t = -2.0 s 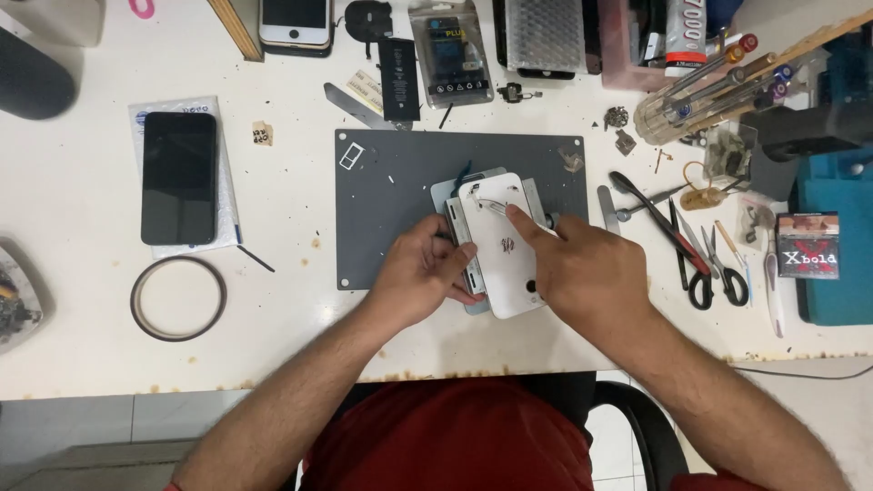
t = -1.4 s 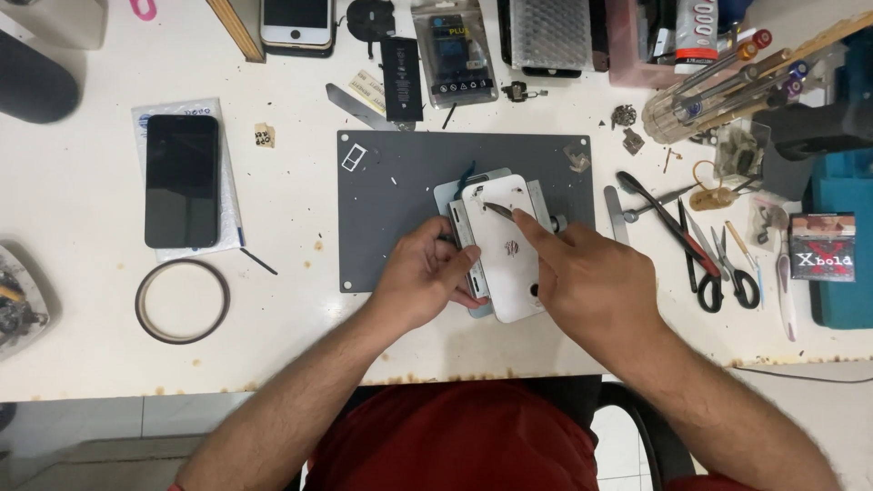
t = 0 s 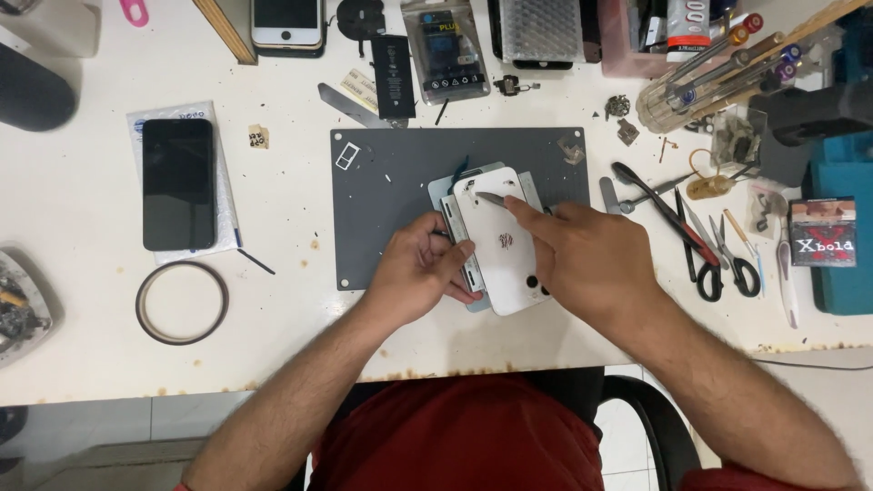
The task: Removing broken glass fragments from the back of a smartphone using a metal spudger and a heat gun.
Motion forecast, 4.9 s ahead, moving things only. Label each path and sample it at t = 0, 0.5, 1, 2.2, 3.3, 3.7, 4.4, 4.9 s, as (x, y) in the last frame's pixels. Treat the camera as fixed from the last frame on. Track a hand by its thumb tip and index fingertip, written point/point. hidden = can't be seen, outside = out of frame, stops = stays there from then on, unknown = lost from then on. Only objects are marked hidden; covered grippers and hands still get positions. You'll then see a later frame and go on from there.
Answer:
metal scalpel-like spudger: (517, 209) (517, 213) (519, 212) (525, 212) (520, 216) (518, 218) (647, 236) (648, 253)
left hand: (468, 247)/(467, 242) (469, 247)/(468, 244) (470, 247)/(467, 243) (468, 247)/(466, 243) (470, 248)/(467, 245) (469, 247)/(466, 245) (454, 221)/(445, 212) (463, 237)/(442, 207)
right hand: (544, 224)/(520, 207) (542, 227)/(519, 208) (547, 227)/(525, 212) (544, 225)/(532, 211) (537, 231)/(519, 208) (538, 233)/(517, 213) (643, 244)/(637, 228) (695, 188)/(734, 175)

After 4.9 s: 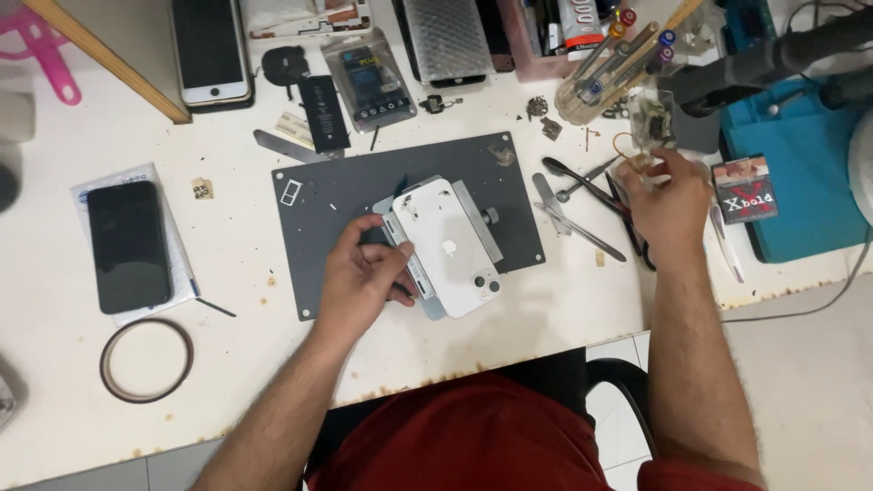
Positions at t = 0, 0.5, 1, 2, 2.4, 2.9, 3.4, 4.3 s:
small amber needle-tip bottle: (637, 166) (518, 185) (451, 205) (442, 209) (441, 209) (516, 190) (650, 163) (627, 173)
left hand: (407, 249)/(387, 225) (408, 246)/(390, 225) (409, 249)/(393, 227) (408, 248)/(392, 225) (407, 247)/(391, 224) (407, 247)/(391, 228) (411, 243)/(401, 254) (402, 238)/(409, 246)
right hand: (623, 170)/(654, 152) (513, 208)/(515, 161) (450, 208)/(440, 187) (442, 214)/(431, 195) (441, 213)/(431, 193) (519, 200)/(531, 169) (637, 161)/(653, 149) (587, 240)/(583, 227)

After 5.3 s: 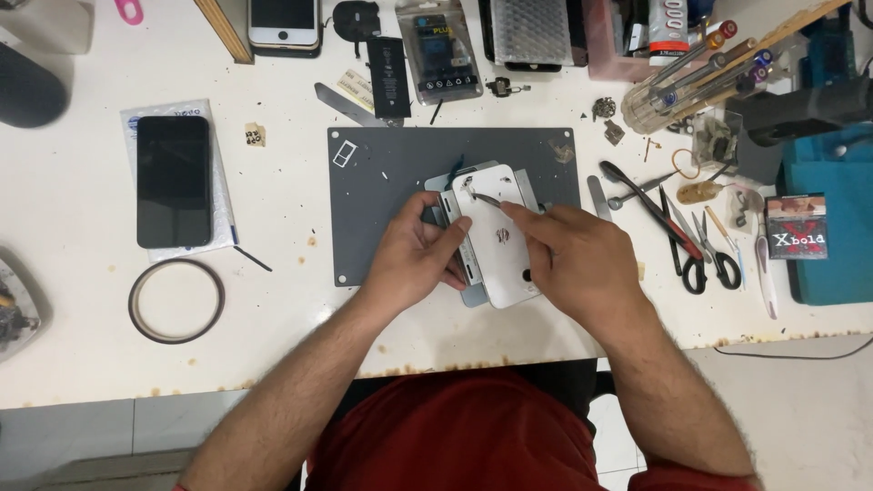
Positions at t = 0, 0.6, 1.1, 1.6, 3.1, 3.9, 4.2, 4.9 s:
white smartphone in metal clamp fixture: (499, 236) (499, 236) (498, 235) (499, 235) (501, 235) (499, 234) (517, 221) (521, 211)
metal scalpel-like spudger: (513, 213) (508, 209) (508, 207) (510, 207) (513, 201) (571, 205) (574, 154) (554, 193)
left hand: (464, 224)/(450, 208) (463, 224)/(447, 205) (465, 225)/(447, 205) (465, 224)/(447, 205) (463, 227)/(450, 205) (455, 213)/(454, 208) (472, 243)/(456, 236) (479, 279)/(471, 274)
right hand: (535, 226)/(512, 213) (533, 226)/(507, 211) (538, 222)/(509, 209) (538, 224)/(511, 210) (538, 216)/(508, 205) (552, 216)/(554, 238) (534, 180)/(537, 182) (556, 217)/(545, 188)

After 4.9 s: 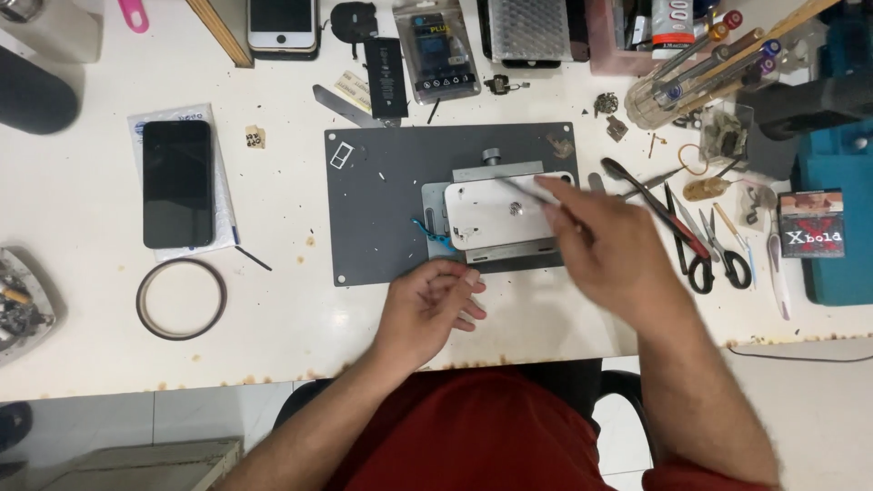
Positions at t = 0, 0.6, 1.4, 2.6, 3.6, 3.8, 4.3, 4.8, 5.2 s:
metal scalpel-like spudger: (539, 195) (518, 256) (526, 251) (514, 253) (517, 246) (516, 248) (516, 244) stops
left hand: (476, 280)/(470, 275) (475, 275)/(472, 267) (487, 304)/(467, 270) (508, 299)/(468, 265) stops
right hand: (552, 218)/(541, 189) (533, 265)/(524, 250) (541, 274)/(529, 254) (537, 282)/(511, 254) (543, 261)/(517, 244) (545, 262)/(511, 244) (543, 262)/(511, 242) (543, 263)/(519, 243) (549, 260)/(513, 238)

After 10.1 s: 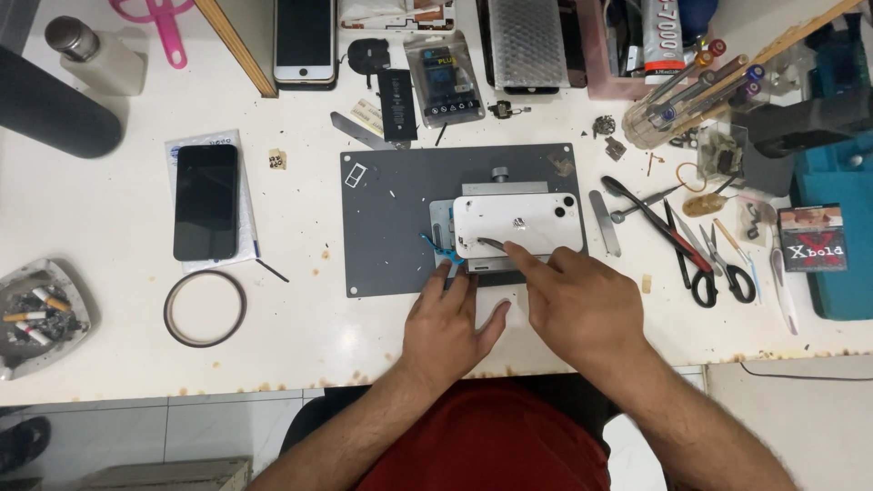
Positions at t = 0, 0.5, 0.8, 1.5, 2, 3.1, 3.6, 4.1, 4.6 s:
white smartphone in metal clamp fixture: (517, 225) (517, 225) (517, 225) (517, 224) (491, 203) stops
metal scalpel-like spudger: (520, 254) (511, 259) (513, 259) (574, 259) (566, 213) (505, 258) stops
left hand: (505, 302)/(472, 275) (507, 305)/(472, 276) (507, 305)/(472, 276) (479, 287)/(481, 166) (483, 266)/(442, 166) (453, 281)/(428, 250) stops
right hand: (538, 275)/(518, 249) (527, 285)/(510, 254) (528, 283)/(511, 257) (539, 262)/(547, 270) (528, 225)/(520, 230) (521, 280)/(509, 261) (519, 283)/(504, 265) (523, 278)/(500, 258) (525, 274)/(499, 258)

